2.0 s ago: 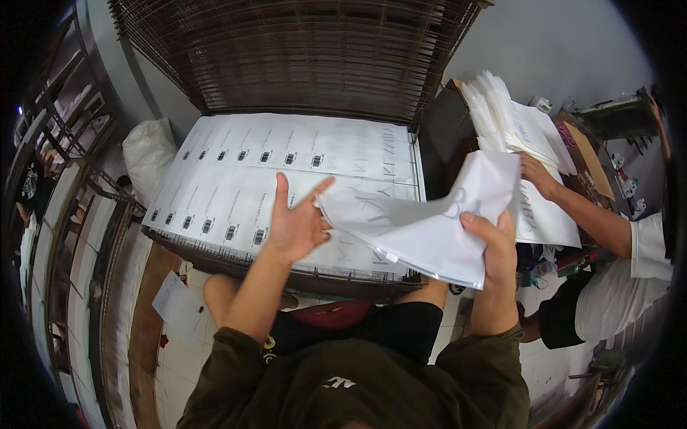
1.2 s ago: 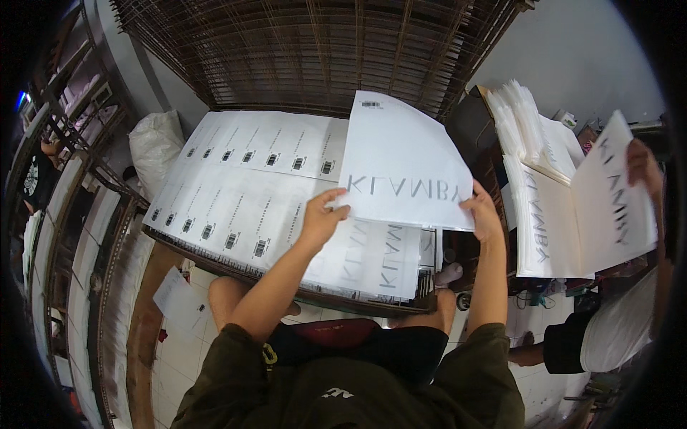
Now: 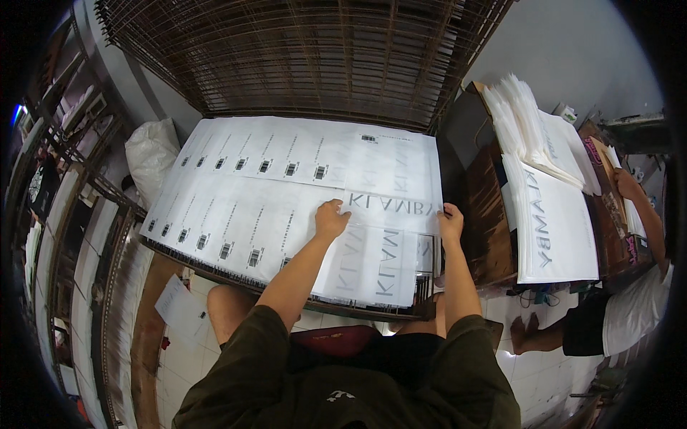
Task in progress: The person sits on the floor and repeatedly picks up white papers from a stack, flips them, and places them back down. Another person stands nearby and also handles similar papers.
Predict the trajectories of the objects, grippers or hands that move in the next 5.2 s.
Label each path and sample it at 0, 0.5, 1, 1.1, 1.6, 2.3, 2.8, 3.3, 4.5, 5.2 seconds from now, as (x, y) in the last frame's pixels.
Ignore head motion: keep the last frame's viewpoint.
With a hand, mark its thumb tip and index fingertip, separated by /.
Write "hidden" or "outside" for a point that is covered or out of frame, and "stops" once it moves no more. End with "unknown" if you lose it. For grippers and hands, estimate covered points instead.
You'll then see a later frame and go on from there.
left hand: (349, 214)/(340, 204) outside (298, 402)/(318, 381) (296, 394)/(310, 375) (312, 370)/(313, 353) (371, 347)/(362, 342) (373, 345)/(364, 340) (370, 351)/(363, 343) (362, 346)/(356, 340) (359, 343)/(355, 338)
right hand: (439, 212)/(443, 203) (440, 283)/(452, 273) (439, 281)/(448, 273) (439, 281)/(447, 274) (441, 279)/(448, 272) (434, 281)/(443, 276) (437, 279)/(444, 276) (433, 284)/(442, 279) (421, 305)/(427, 298) (633, 235)/(622, 241)

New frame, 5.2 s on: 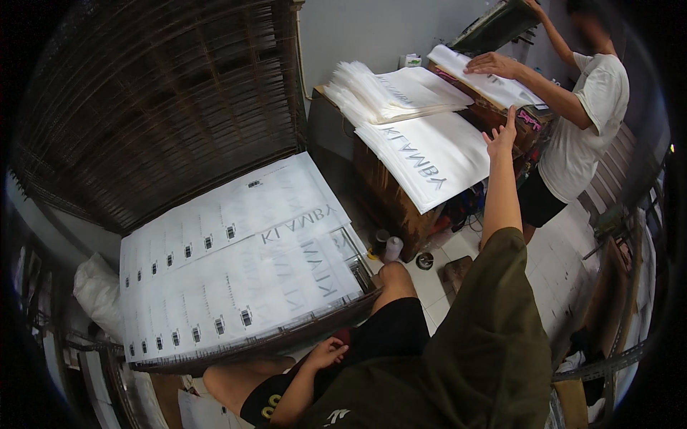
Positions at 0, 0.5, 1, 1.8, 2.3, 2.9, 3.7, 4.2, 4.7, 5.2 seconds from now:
white KLAMBY printed bag: (483, 78) (445, 128) (319, 222) (265, 197) (300, 230) (297, 227) (285, 231) stops
hinged wire drying shelf: (166, 102) (166, 102) (166, 102) (166, 102) (166, 102) (166, 102) (166, 102) (144, 137) (215, 266) (225, 271)
left hand: (348, 347)/(343, 345) (366, 336)/(365, 323) (176, 205)/(232, 203) (234, 262)/(234, 247) (289, 283)/(286, 269) (286, 279)/(283, 266) (348, 354)/(338, 327) (345, 355)/(334, 337) stops
right hand: (511, 108)/(510, 121) (455, 121)/(452, 116) (371, 150)/(336, 115) (337, 170)/(319, 156) (363, 231)/(358, 225) (358, 225)/(354, 220) (263, 71)/(257, 40) (260, 64)/(277, 56) (338, 311)/(347, 304) (450, 121)/(457, 129)

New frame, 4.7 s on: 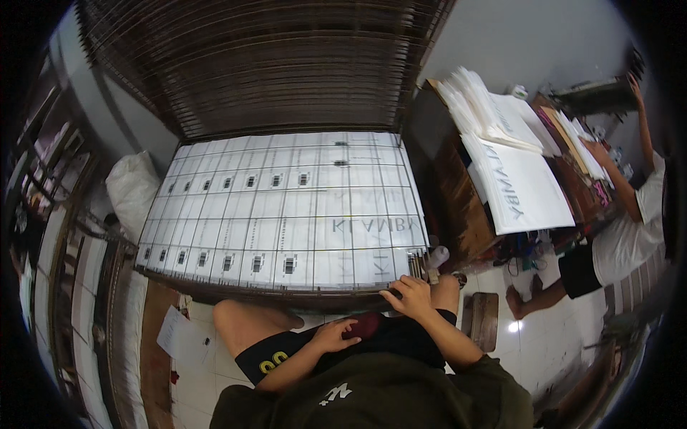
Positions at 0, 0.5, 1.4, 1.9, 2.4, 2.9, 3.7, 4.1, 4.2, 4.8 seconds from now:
white KLAMBY printed bag: (581, 145) (581, 145) (512, 149) (324, 227) (137, 249) (155, 192) (194, 173) (200, 170) stops
left hand: (359, 339)/(355, 321) (362, 339)/(359, 321) (406, 252)/(405, 211) (351, 151)/(351, 169) (355, 324)/(334, 305) (374, 332)/(367, 318) (377, 324)/(383, 315) (376, 323)/(381, 317) (380, 325)/(385, 319) (369, 346)/(377, 331)
right hand: (385, 293)/(395, 289) (546, 163)/(545, 173) (510, 120)/(506, 125) (385, 179)/(391, 166) (222, 141)/(186, 153) (195, 118)/(184, 112) (241, 162)/(244, 151) (247, 160)/(251, 147) (248, 158)/(253, 146) (337, 177)/(342, 156)

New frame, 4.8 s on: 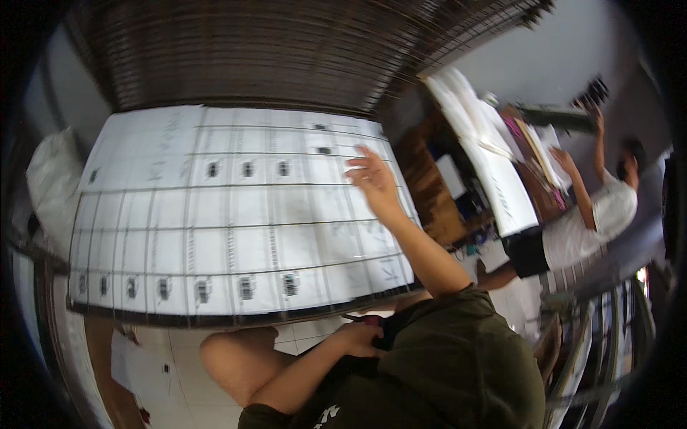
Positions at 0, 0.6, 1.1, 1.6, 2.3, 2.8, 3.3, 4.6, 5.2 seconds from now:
white KLAMBY printed bag: hidden (530, 175) (543, 150) (402, 221) (137, 133) (164, 146) stops
left hand: (386, 356)/(382, 337) (383, 354)/(377, 333) (387, 356)/(380, 334) (385, 356)/(376, 337) (391, 349)/(376, 335) (383, 342)/(376, 328) (386, 339)/(381, 323) (380, 357)/(371, 336) (372, 357)/(360, 338)
right hand: (352, 175)/(357, 149) (522, 183)/(516, 183) (553, 105)/(577, 111) (406, 15)/outside (236, 113)/(231, 93) (226, 135)/(231, 118) (225, 139)/(229, 120) (403, 211)/(405, 191) (527, 187)/(525, 190)

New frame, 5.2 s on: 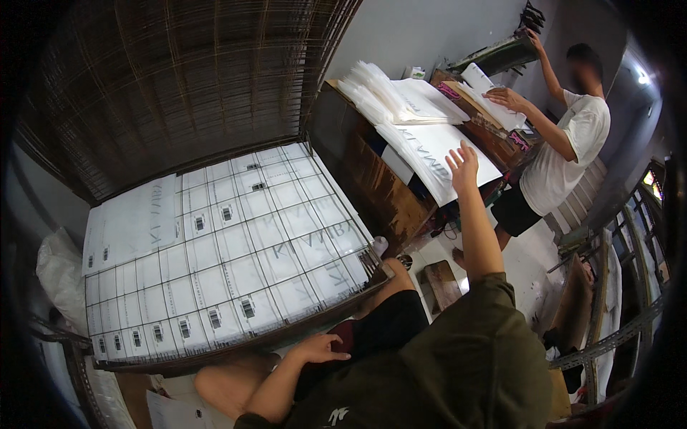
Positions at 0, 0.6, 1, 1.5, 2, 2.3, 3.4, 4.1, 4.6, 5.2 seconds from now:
white KLAMBY printed bag: (492, 97) (433, 115) (447, 113) (196, 209) (123, 231) (128, 219) (158, 219) (159, 214) stops
white KLAMBY printed bag: hidden hidden hidden hidden hidden hidden hidden hidden (496, 104) (465, 116)
left hand: (349, 358)/(340, 343) (351, 354)/(341, 339) (354, 353)/(345, 338) (360, 354)/(348, 343) (358, 355)/(345, 345) (361, 351)/(348, 337) (363, 347)/(355, 329) (357, 360)/(348, 340) (349, 357)/(338, 343) (348, 351)/(336, 338)
right hand: (462, 143)/(468, 146) (446, 124)/(448, 135) (442, 80)/(471, 75) (241, 110)/(200, 116) (152, 121)/(127, 112) (190, 174)/(184, 159) (201, 192)/(206, 171) (346, 239)/(347, 218) (396, 205)/(401, 188) (456, 122)/(458, 129)

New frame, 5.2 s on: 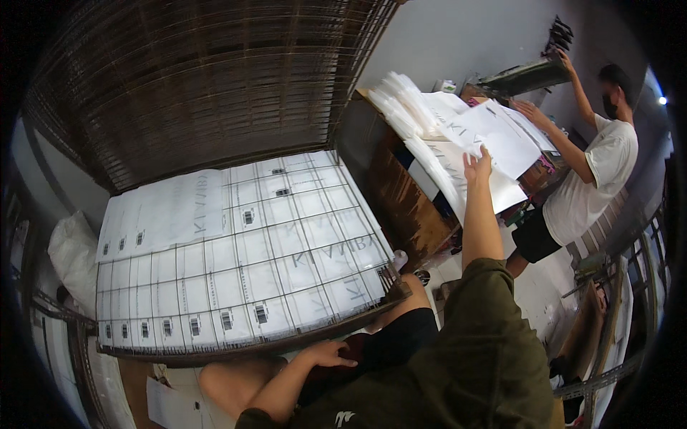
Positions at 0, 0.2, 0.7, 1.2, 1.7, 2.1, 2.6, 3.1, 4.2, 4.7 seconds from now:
white KLAMBY printed bag: (492, 137) (484, 155) (347, 163) (169, 223) (187, 208) (197, 214) (195, 214) (198, 213) (206, 206) (206, 206)
left hand: (355, 366)/(345, 351) (356, 367)/(346, 352) (361, 366)/(353, 352) (363, 368)/(351, 357) (367, 368)/(362, 352) (364, 364)/(355, 355) (367, 366)/(360, 350) (362, 366)/(357, 351) (354, 374)/(344, 358) (355, 369)/(344, 354)
right hand: (482, 143)/(483, 149) (472, 132)/(488, 134) (352, 83)/(333, 81) (215, 105)/(181, 98) (252, 189)/(251, 173) (253, 196)/(252, 180) (251, 196)/(250, 180) (254, 191)/(259, 173) (455, 195)/(456, 184) (499, 144)/(495, 151)

